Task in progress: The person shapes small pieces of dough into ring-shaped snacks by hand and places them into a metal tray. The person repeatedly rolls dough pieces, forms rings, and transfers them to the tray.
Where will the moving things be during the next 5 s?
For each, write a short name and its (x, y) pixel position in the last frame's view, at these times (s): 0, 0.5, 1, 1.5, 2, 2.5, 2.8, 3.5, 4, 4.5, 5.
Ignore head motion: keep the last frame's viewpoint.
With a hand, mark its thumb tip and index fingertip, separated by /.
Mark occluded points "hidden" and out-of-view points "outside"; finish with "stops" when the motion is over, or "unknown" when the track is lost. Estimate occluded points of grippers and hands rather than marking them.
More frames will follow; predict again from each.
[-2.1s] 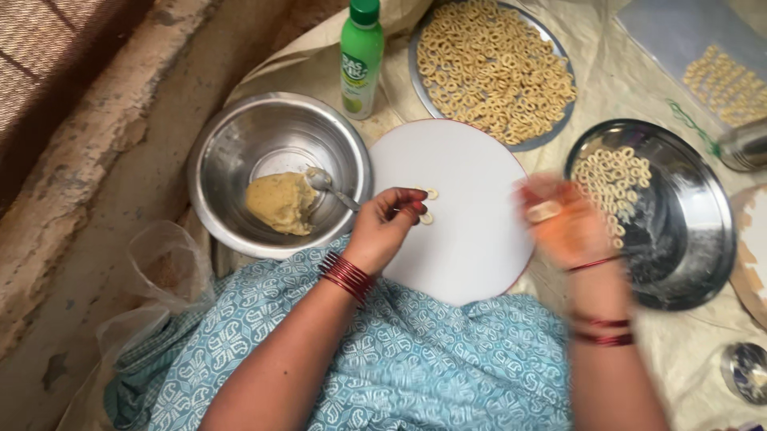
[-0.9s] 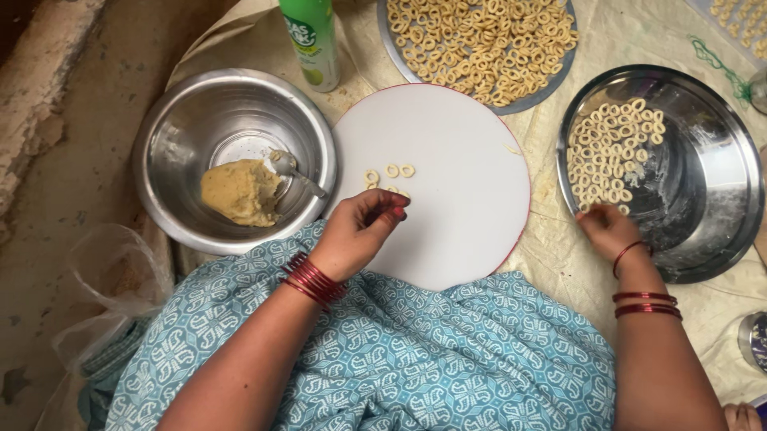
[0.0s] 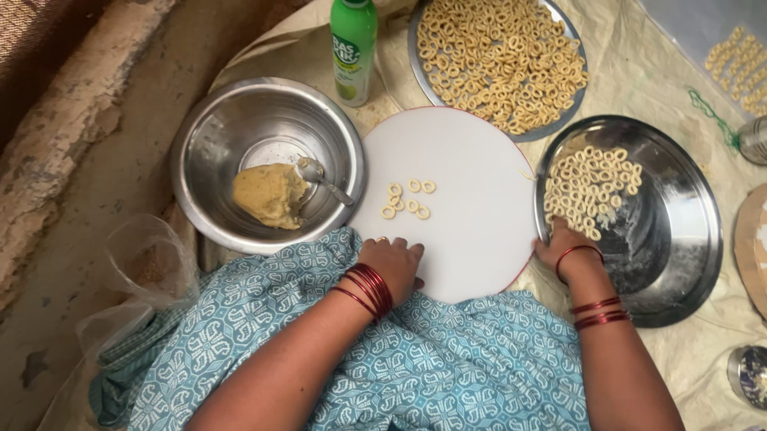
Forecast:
large shiny steel tray: (628, 220) (625, 219) (625, 219) (628, 225) (591, 227) (553, 232) (546, 232) (540, 224) stops
small pale dough ring: (423, 212) (423, 212) (423, 212) (423, 212) (423, 212) (423, 212) (423, 212) (407, 230) (406, 234) (452, 202) (480, 200)
left hand: (421, 282)/(411, 255) (421, 286)/(412, 258) (423, 286)/(415, 260) (423, 288)/(414, 260) (424, 292)/(415, 263) (416, 298)/(415, 282) (411, 290)/(412, 278) (389, 250)/(378, 246) (392, 252)/(370, 242) (395, 258)/(374, 245) (395, 260)/(374, 247)
right hand: (537, 242)/(553, 219) (485, 183)/(520, 165) (481, 189)/(511, 171) (542, 247)/(557, 240) (513, 236)/(520, 234) (440, 248)/(462, 246) (431, 233)/(448, 223) (401, 239)/(416, 214) (399, 245)/(407, 227) (441, 206)/(450, 193) (478, 200)/(476, 197)

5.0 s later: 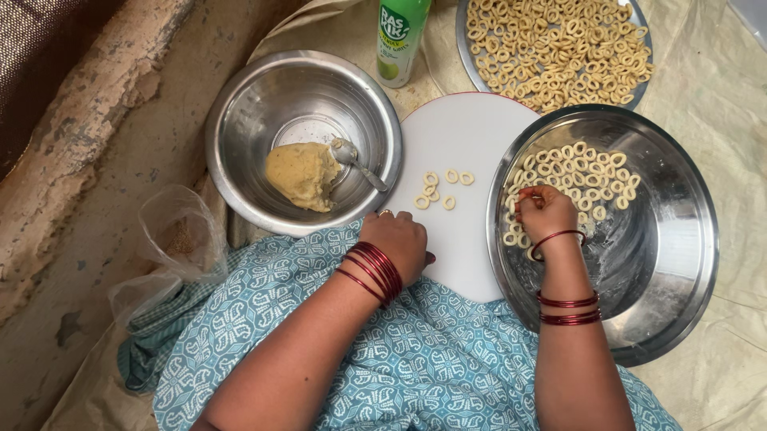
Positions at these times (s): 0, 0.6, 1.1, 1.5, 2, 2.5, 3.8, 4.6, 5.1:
small pale dough ring: (448, 202) (448, 202) (443, 199) (439, 225) (440, 237) (431, 227) hidden hidden hidden
small pale dough ring: (466, 177) (466, 177) (466, 177) (466, 177) (466, 177) (466, 177) (460, 178) (458, 196) (485, 221)
small pale dough ring: (452, 176) (452, 176) (452, 176) (452, 176) (452, 176) (452, 176) (452, 176) (443, 194) (441, 208)
left hand: (432, 258)/(410, 242) (431, 260)/(410, 242) (432, 260)/(412, 243) (433, 261)/(412, 244) (432, 261)/(412, 242) (432, 261)/(414, 242) (433, 261)/(416, 241) (432, 254)/(421, 237) (436, 250)/(422, 229)
right hand: (522, 199)/(519, 196) (516, 196)/(521, 191) (438, 249)/(441, 195) (444, 223)/(447, 211) (443, 234)/(442, 219) (435, 232)/(437, 222) (437, 217)/(440, 178) (438, 233)/(451, 212) (445, 229)/(452, 225)

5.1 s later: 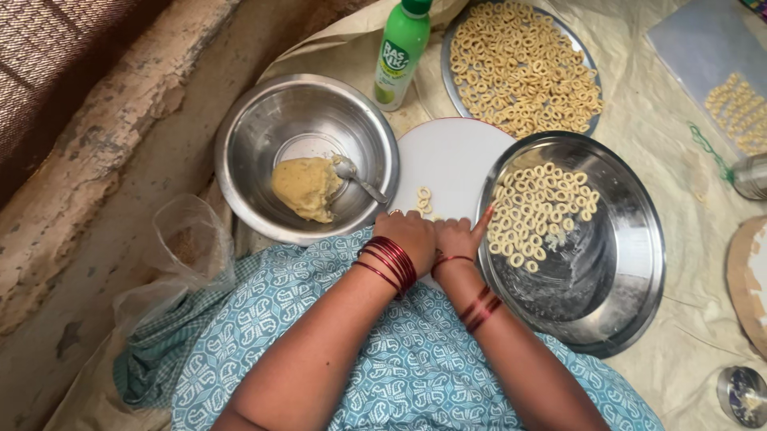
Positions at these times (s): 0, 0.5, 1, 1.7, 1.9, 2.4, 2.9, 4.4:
small pale dough ring: (473, 230) (494, 250) (491, 249) (502, 259) (500, 261) (497, 254) (497, 254) hidden
small pale dough ring: (435, 218) (438, 215) (438, 215) (438, 215) (438, 215) (438, 215) (434, 215) (493, 243)
left hand: (436, 251)/(422, 234) (435, 257)/(416, 240) (434, 259)/(416, 243) (435, 260)/(417, 242) (436, 259)/(417, 242) (436, 258)/(417, 240) (421, 247)/(412, 235) (431, 254)/(414, 238)
right hand: (437, 238)/(443, 234) (495, 252)/(499, 248) (498, 252)/(500, 247) (511, 264)/(515, 258) (508, 268)/(513, 260) (508, 257)/(516, 252) (431, 242)/(431, 208) (498, 241)/(494, 241)

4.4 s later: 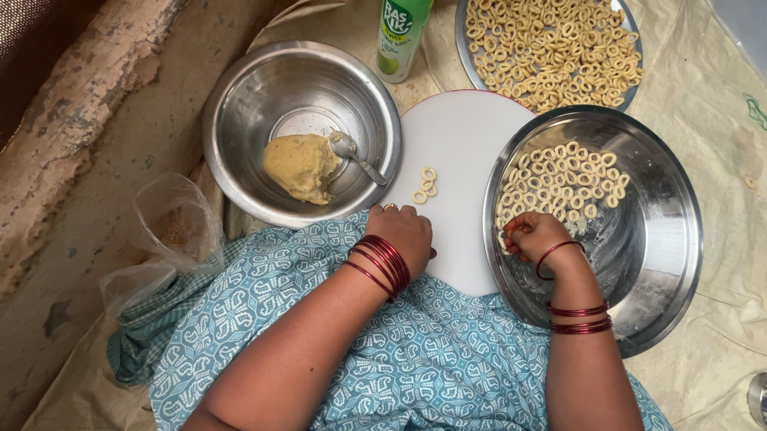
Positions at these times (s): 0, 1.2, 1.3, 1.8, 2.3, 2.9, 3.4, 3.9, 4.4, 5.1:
small pale dough ring: (429, 174) hidden hidden (509, 260) (519, 255) (581, 234) (539, 260) (536, 259) (531, 256) hidden
small pale dough ring: (428, 186) hidden hidden (505, 257) (513, 256) (539, 249) (507, 233) (513, 239) (558, 246) (524, 242)
left hand: (431, 252)/(414, 232) (410, 210)/(403, 198) (415, 214)/(405, 200) (432, 242)/(415, 223) (509, 275)/(513, 240) (526, 254)/(530, 242) (495, 235)/(507, 226) (499, 238)/(512, 236) (509, 249)/(516, 258) (501, 244)/(505, 233)
right hand: (511, 233)/(507, 232) (429, 221)/(417, 201) (436, 238)/(427, 225) (520, 251)/(506, 246) (528, 264)/(515, 244) (583, 237)/(579, 222) (537, 258)/(534, 248) (532, 228)/(512, 237) (560, 231)/(541, 230) (528, 238)/(520, 244)

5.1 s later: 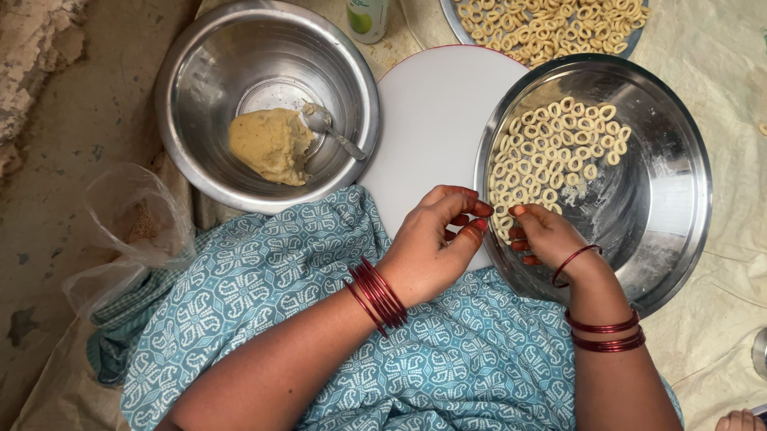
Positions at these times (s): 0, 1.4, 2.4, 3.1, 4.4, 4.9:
small pale dough ring: (513, 215) (506, 222) (505, 232) (505, 223) (502, 230) (504, 231)
right hand: (517, 210)/(510, 217) (513, 208)/(506, 215) (508, 242)/(512, 237) (509, 222)/(507, 213) (508, 237)/(504, 230) (510, 235)/(504, 230)

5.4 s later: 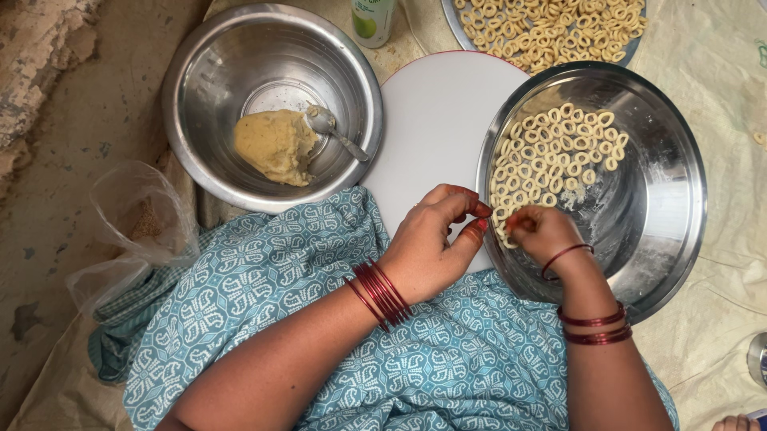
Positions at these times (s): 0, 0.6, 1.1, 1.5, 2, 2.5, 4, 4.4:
small pale dough ring: hidden hidden (518, 222) (532, 240) (530, 244) (524, 238) (522, 229) (522, 229)
right hand: (510, 231)/(509, 227) (432, 246)/(431, 230) (514, 230)/(515, 221) (530, 242)/(532, 233) (537, 244)/(537, 235) (520, 234)/(532, 231) (540, 236)/(548, 230) (544, 223)/(545, 217)

